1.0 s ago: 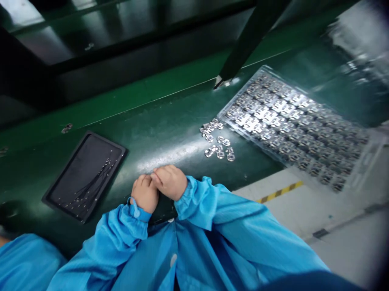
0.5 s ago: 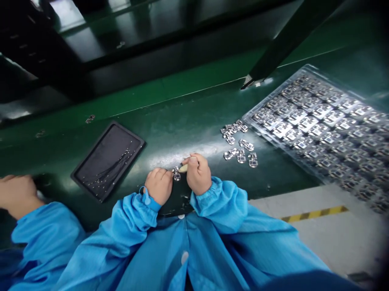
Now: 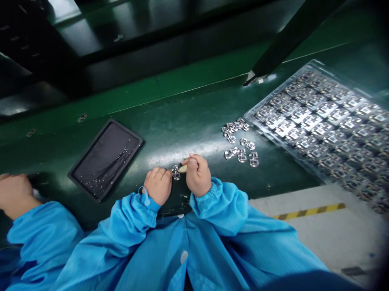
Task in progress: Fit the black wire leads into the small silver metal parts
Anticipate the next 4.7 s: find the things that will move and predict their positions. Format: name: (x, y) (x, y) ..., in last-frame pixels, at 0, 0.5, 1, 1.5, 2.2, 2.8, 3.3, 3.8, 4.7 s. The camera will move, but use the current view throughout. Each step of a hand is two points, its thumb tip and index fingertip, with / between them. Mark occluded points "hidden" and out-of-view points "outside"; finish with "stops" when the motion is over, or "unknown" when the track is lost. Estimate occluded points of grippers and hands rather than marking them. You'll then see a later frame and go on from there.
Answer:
small silver metal part: (176, 173) (176, 173) (176, 173) (177, 173) (177, 173) (177, 173) (177, 173) (177, 173) (167, 153)
left hand: (171, 175)/(171, 175) (171, 175)/(171, 174) (171, 175)/(171, 173) (171, 175)/(171, 173) (168, 176)/(169, 174) (171, 174)/(171, 174) (171, 176)/(171, 175) (171, 176)/(172, 173) (160, 154)/(159, 154)
right hand: (189, 162)/(188, 156) (191, 162)/(190, 156) (190, 163)/(189, 156) (190, 162)/(189, 156) (175, 167)/(171, 165) (183, 158)/(179, 154) (192, 164)/(192, 157) (190, 165)/(190, 158) (197, 138)/(192, 135)

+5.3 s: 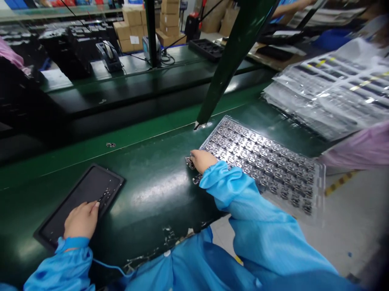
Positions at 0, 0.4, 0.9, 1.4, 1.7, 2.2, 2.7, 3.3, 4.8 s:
cream pointed pressing tool: hidden hidden hidden hidden hidden hidden hidden (182, 218) (178, 233)
small silver metal part: (190, 162) (163, 209) (160, 208) stops
small bunch of black wire leads: hidden (106, 200) (101, 202) (107, 199) (136, 204) (151, 218) (149, 215) (142, 209) (141, 222)
left hand: (95, 204)/(96, 206) (99, 213)/(97, 206) (96, 206)/(100, 207) (102, 204)/(104, 203) (129, 214)/(133, 212) (153, 223)/(157, 218) (153, 219)/(157, 224) (137, 219)/(139, 211) (157, 224)/(161, 221)
right hand: (191, 157)/(190, 154) (162, 203)/(162, 202) (158, 203)/(159, 204) (152, 197)/(151, 194) (147, 194)/(145, 187) (151, 201)/(150, 191) (148, 212)/(145, 206) (168, 195)/(167, 195) (160, 215)/(162, 221)

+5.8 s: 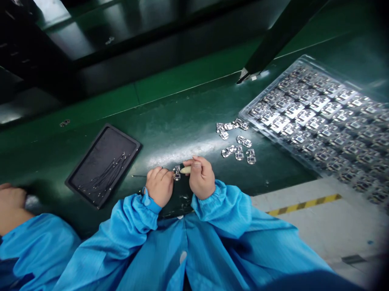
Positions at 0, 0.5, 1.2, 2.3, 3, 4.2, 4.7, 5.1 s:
cream pointed pressing tool: (186, 170) (184, 170) hidden hidden (199, 195) (194, 164) (198, 160) (202, 157)
small silver metal part: (177, 172) (176, 173) (178, 171) (98, 98) stops
small silver metal part: (223, 133) (223, 133) (223, 133) (223, 133) (223, 133) (186, 166) (180, 156) (175, 147)
small bunch of black wire leads: (151, 175) (151, 174) (151, 170) (156, 175) (165, 177) hidden hidden hidden
left hand: (173, 176)/(174, 174) (172, 176)/(173, 175) (169, 169)/(169, 169) (171, 179)/(172, 173) (175, 181)/(177, 178) (176, 169)/(177, 168) (176, 170)/(176, 170) (163, 145)/(164, 145)
right hand: (192, 165)/(190, 158) (191, 166)/(189, 159) (192, 143)/(187, 139) (176, 178)/(175, 186) (184, 171)/(183, 180) (201, 160)/(199, 153) (182, 162)/(178, 162) (210, 141)/(200, 144)

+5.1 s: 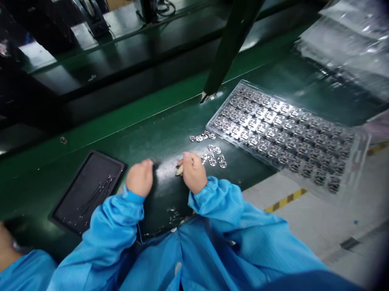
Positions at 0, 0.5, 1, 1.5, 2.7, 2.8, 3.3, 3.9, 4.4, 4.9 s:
cream pointed pressing tool: (180, 170) (183, 179) (185, 188) (189, 198) hidden hidden hidden (196, 184) hidden hidden
small silver metal part: (154, 165) (67, 133) stops
small silver metal part: (194, 138) (180, 157) (165, 176) (164, 177) (160, 178) (161, 178) (165, 181) (102, 127) stops
small silver metal part: hidden hidden (193, 153) (193, 153) (193, 153) (193, 153) (193, 153) (193, 153) (180, 163) (170, 177)
small silver metal part: (203, 160) (203, 160) (203, 160) (203, 160) (203, 160) (203, 160) (203, 160) (203, 160) (198, 163) (189, 175)
left hand: (146, 164)/(148, 163) (143, 169)/(143, 164) (154, 181)/(155, 177) (160, 188)/(162, 184) (159, 185)/(160, 184) (159, 184)/(160, 184) (159, 185)/(158, 178) (148, 154)/(146, 147) (160, 180)/(159, 172) (164, 190)/(167, 182)
right hand: (183, 155)/(178, 159) (191, 140)/(189, 139) (163, 171)/(166, 174) (165, 181)/(167, 189) (161, 172)/(160, 174) (154, 173)/(155, 176) (172, 167)/(170, 166) (194, 165)/(190, 165) (180, 168)/(180, 168) (168, 187)/(163, 190)

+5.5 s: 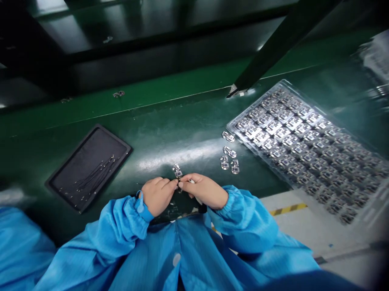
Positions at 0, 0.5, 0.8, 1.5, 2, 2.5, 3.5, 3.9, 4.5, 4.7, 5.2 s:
cream pointed pressing tool: hidden (196, 194) (191, 174) (184, 168) hidden hidden hidden hidden hidden hidden hidden
small silver metal part: (177, 170) (177, 170) (177, 170) (178, 169) (142, 151) (81, 118) stops
small silver metal part: (181, 188) (181, 188) (181, 188) (181, 188) (181, 188) (181, 188) (168, 178) (166, 174) stops
small bunch of black wire leads: hidden hidden hidden hidden hidden hidden (110, 162) (112, 161) (150, 178) (155, 184) (152, 192)
left hand: (174, 187)/(176, 182) (174, 184)/(176, 178) (170, 176)/(171, 174) (170, 176)/(170, 174) (169, 177)/(170, 176) (114, 153)/(105, 145) (103, 167)/(106, 167) (112, 167)/(114, 164) (152, 186)/(155, 177) (155, 188)/(159, 184) (162, 196)/(164, 191)
right hand: (179, 184)/(178, 184) (182, 176)/(180, 175) (195, 160)/(192, 155) (190, 166)/(188, 158) (170, 162)/(169, 166) (190, 173)/(188, 168) (171, 186)/(167, 183) (168, 184)/(166, 179) (156, 177)/(151, 169) (158, 184)/(152, 178) (166, 193)/(165, 198)

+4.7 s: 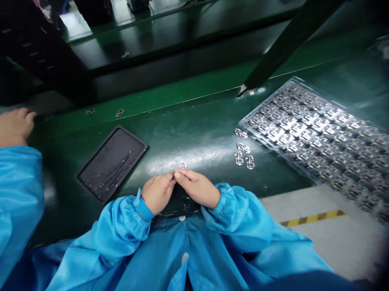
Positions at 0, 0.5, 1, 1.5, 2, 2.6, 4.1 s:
cream pointed pressing tool: hidden hidden (205, 198) (195, 167) (192, 165) (192, 165) hidden
small silver metal part: (184, 167) (184, 167) (184, 167) (184, 167) (184, 167) (183, 167) (134, 98)
small bunch of black wire leads: (172, 177) (169, 185) (163, 179) (159, 170) (159, 170) (159, 170) hidden
left hand: (172, 181)/(175, 178) (179, 188)/(181, 185) (180, 182)/(183, 179) (178, 172)/(178, 170) (179, 172)/(178, 170) (178, 172)/(178, 171) (166, 152)/(165, 145)
right hand: (176, 175)/(169, 172) (183, 185)/(182, 191) (187, 178)/(185, 184) (204, 157)/(200, 153) (199, 162)/(197, 155) (198, 161)/(197, 156) (241, 132)/(237, 134)

